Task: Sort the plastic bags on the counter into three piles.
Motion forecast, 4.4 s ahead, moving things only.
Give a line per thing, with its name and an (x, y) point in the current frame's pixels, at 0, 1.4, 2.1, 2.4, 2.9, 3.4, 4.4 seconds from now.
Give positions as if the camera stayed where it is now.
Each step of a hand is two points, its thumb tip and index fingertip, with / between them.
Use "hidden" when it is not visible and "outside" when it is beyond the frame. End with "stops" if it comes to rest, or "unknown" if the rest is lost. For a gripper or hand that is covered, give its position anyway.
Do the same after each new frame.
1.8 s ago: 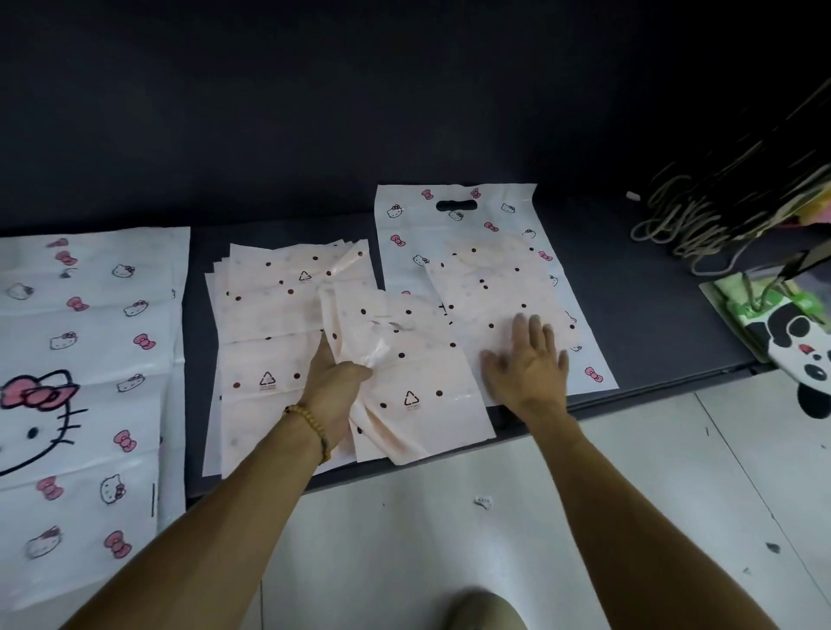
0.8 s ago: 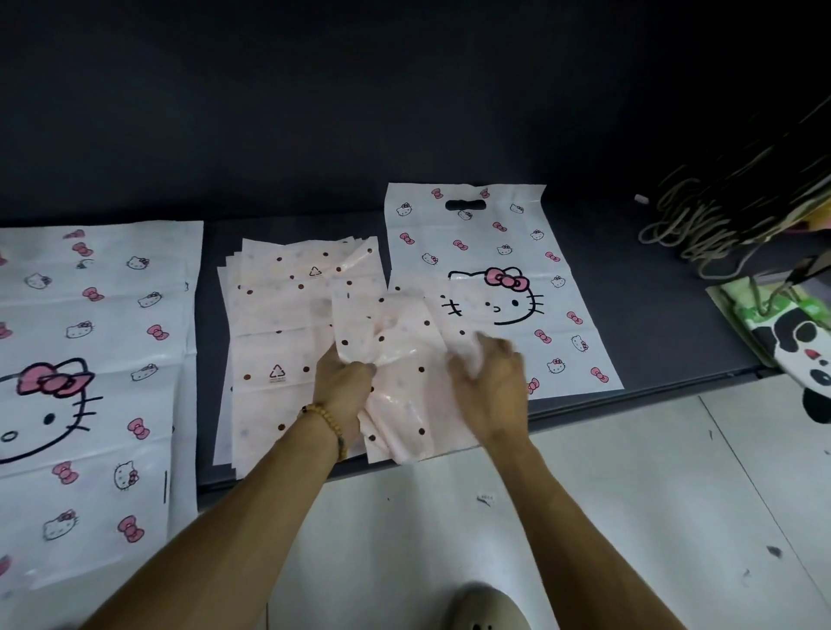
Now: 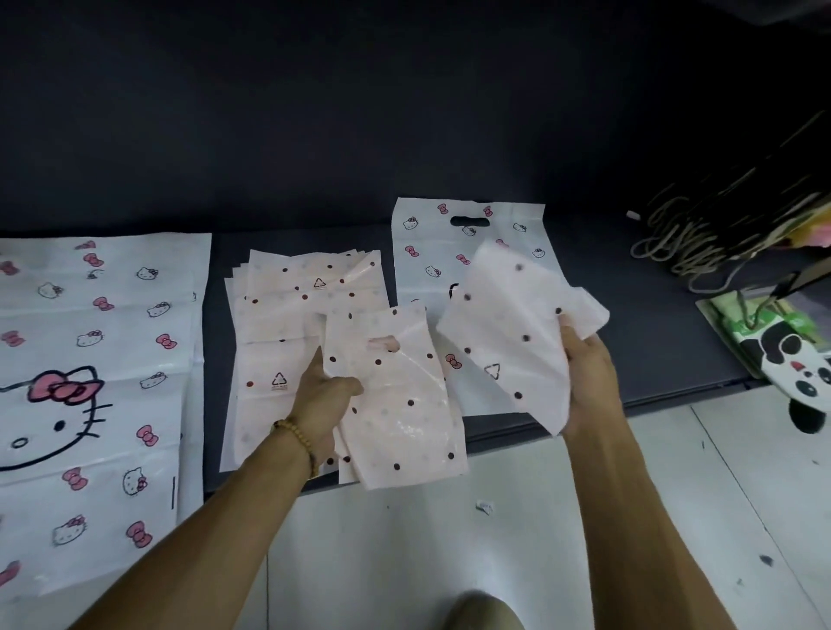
white Hello Kitty bag: (454, 266) (615, 261) (463, 321) (328, 336) outside (36, 422) (66, 407)
bunch of small pink dotted bags: (396, 396) (473, 368) (519, 332) stops
stack of medium pink dotted bags: (288, 344) (288, 344) (288, 344) (288, 344) (288, 344) (288, 344) (320, 358)
left hand: (359, 389)/(359, 347) (458, 328)/(452, 290) (445, 247)/(454, 252) (286, 312)/(297, 269) outside outside (323, 401)/(307, 358)
right hand: (550, 313)/(537, 317) (680, 303)/(652, 317) (494, 365)/(502, 390) (463, 333)/(458, 347) (118, 332)/(136, 342) (110, 387)/(163, 340) (452, 351)/(453, 327)

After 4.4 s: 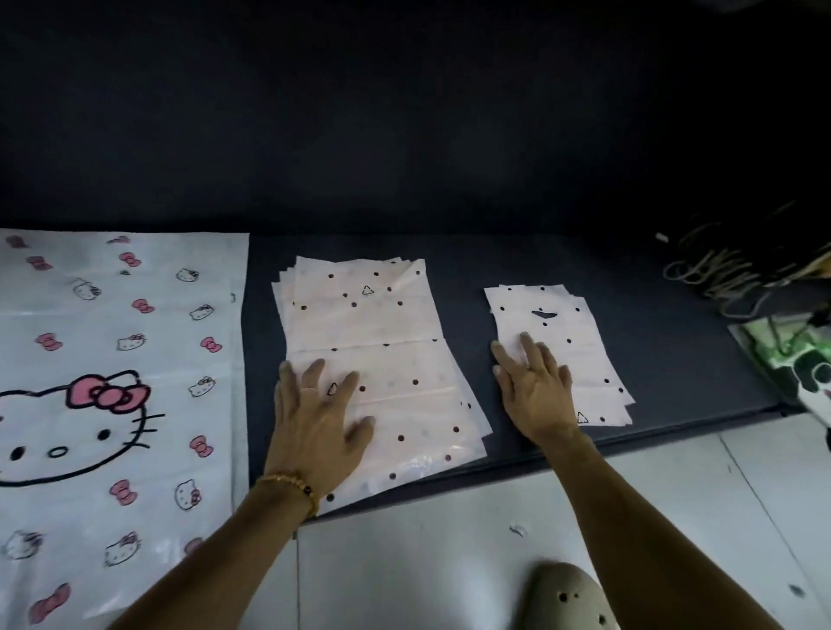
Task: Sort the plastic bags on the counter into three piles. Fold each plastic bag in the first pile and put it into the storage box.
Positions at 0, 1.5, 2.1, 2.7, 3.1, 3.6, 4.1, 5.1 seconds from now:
stack of medium pink dotted bags: (374, 370) (513, 340) stops
medium pink dotted bag: hidden (520, 370) (372, 372) (504, 383) (532, 362) (533, 374) (546, 379) (350, 405)
left hand: (372, 415)/(353, 369) (491, 392)/(498, 394) (295, 468)/(319, 441) (444, 447)/(473, 431) (489, 402)/(495, 381) (489, 391)/(480, 388) (481, 320)/(490, 326) (285, 411)/(263, 431)
right hand: (498, 367)/(496, 343) (529, 435)/(539, 397) (431, 451)/(437, 444) (586, 447)/(566, 426) (559, 430)/(557, 420) (579, 393)/(578, 412) (586, 338)/(582, 338) (419, 402)/(431, 417)

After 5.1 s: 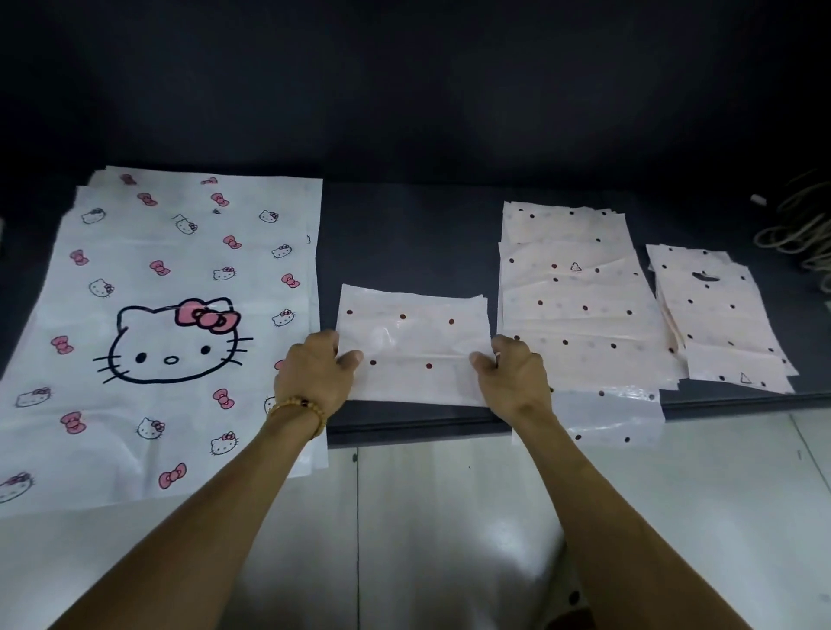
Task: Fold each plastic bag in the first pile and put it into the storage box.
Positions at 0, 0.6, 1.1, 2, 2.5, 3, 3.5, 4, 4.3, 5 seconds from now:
medium pink dotted bag: (413, 346) (415, 348) (413, 344) (412, 344) (412, 336) (411, 353) (410, 350) (411, 349) (417, 348) (407, 373)
left hand: (354, 346)/(336, 360) (392, 378)/(392, 341) (395, 375)/(388, 330) (409, 404)/(397, 349) (380, 377)/(387, 346) (355, 341)/(343, 364) (353, 325)/(328, 323) (357, 360)/(363, 324) (355, 361)/(363, 327) (361, 469)/(371, 412)
right hand: (478, 350)/(488, 364) (472, 346)/(489, 364) (436, 357)/(454, 326) (460, 408)/(460, 388) (474, 364)/(467, 368) (466, 353)/(475, 360) (467, 331)/(482, 349) (481, 322)/(496, 324) (377, 356)/(375, 316) (414, 451)/(418, 413)

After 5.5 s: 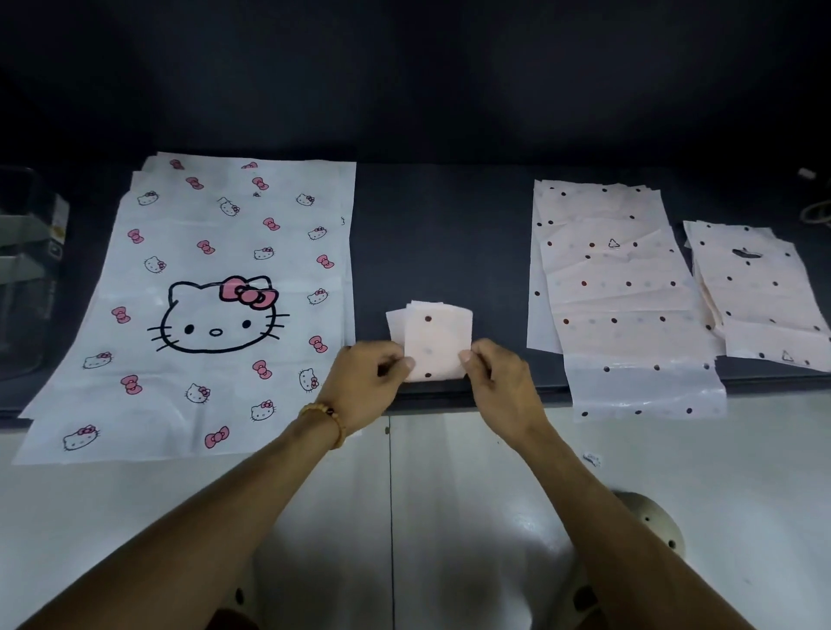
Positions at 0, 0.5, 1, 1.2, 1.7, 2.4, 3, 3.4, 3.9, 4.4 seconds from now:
medium pink dotted bag: (434, 342) (423, 347) (444, 350) (445, 349) (436, 348) (410, 350) (32, 333) (31, 302) (233, 202) (257, 146)
clear divided storage box: (26, 266) (26, 266) (26, 266) (26, 266) (26, 266) (26, 266) outside outside (169, 209) (251, 207)
left hand: (412, 362)/(408, 375) (408, 361)/(390, 332) (428, 360)/(422, 335) (432, 362)/(431, 332) (396, 336)/(409, 304) (392, 335)/(392, 336) outside outside (130, 291)/(124, 268) (157, 257)/(158, 230)
right hand: (466, 352)/(470, 366) (449, 339)/(457, 363) (470, 356)/(479, 341) (462, 380)/(474, 351) (459, 381)/(474, 350) (428, 341)/(427, 335) (44, 312)/(34, 332) (30, 284)/(33, 306) (239, 195)/(232, 209) (256, 126)/(264, 136)

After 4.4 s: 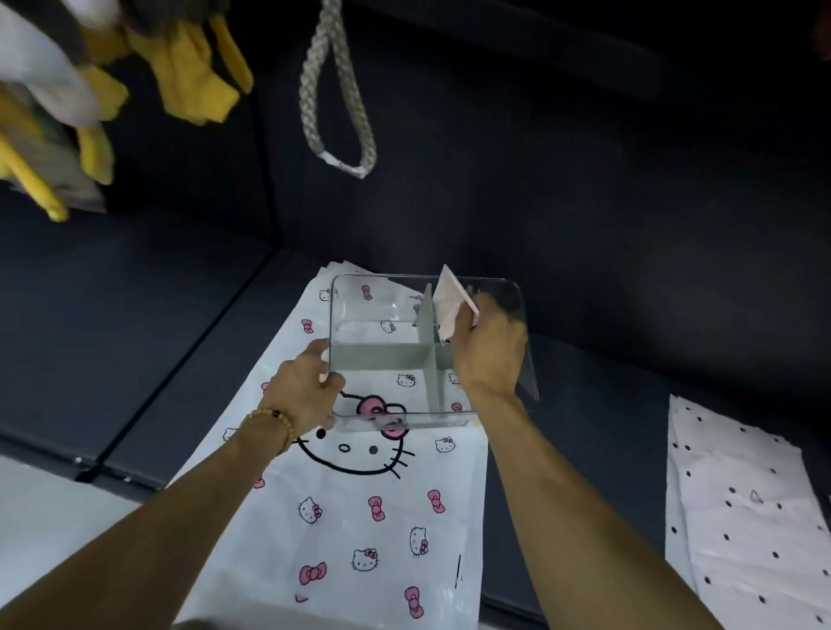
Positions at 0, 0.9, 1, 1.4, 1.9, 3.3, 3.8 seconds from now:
medium pink dotted bag: (762, 546) (762, 546) (762, 546) (762, 546) (751, 578) (573, 534) (581, 551)
left hand: (333, 371)/(338, 344) (401, 435)/(401, 422) (478, 478)/(482, 465) (744, 629)/(737, 581) (732, 608)/(731, 610) (536, 545)/(513, 543) (550, 547)/(518, 511)
right hand: (475, 299)/(472, 305) (562, 403)/(565, 389) (627, 466)/(626, 454) outside (779, 617)/(762, 612) (664, 580)/(674, 599) (675, 608)/(676, 600)

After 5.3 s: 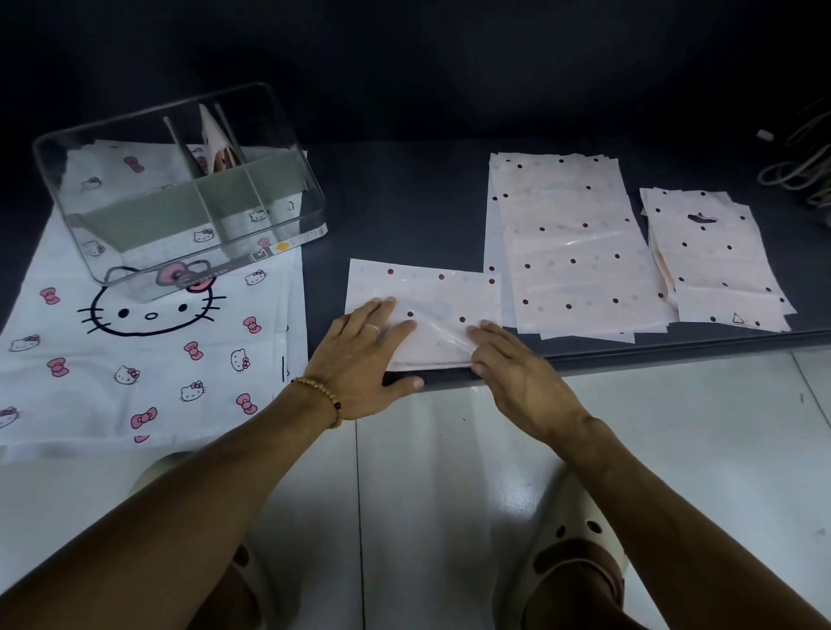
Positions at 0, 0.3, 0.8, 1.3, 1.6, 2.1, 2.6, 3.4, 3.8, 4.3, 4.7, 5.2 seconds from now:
medium pink dotted bag: (423, 313) (422, 309) (418, 314) (426, 313) (433, 308) (422, 322) (417, 338) (417, 331) (428, 315) (427, 312) (431, 319) (430, 320)
left hand: (418, 377)/(409, 320) (395, 324)/(402, 317) (363, 299)/(346, 294) (381, 320)/(385, 292) (379, 324)/(384, 292) (376, 340)/(380, 312) (370, 395)/(385, 372) (403, 323)/(379, 324) (415, 320)/(415, 297) (446, 321)/(465, 288) (408, 309)/(420, 275) (423, 289)/(422, 282)
right hand: (476, 364)/(472, 357) (470, 340)/(475, 331) (477, 296)/(494, 308) (478, 299)/(496, 306) (402, 324)/(393, 289) (466, 332)/(469, 300) (406, 401)/(405, 383) (448, 332)/(443, 335) (452, 283)/(451, 282) (454, 333)/(462, 300) stops

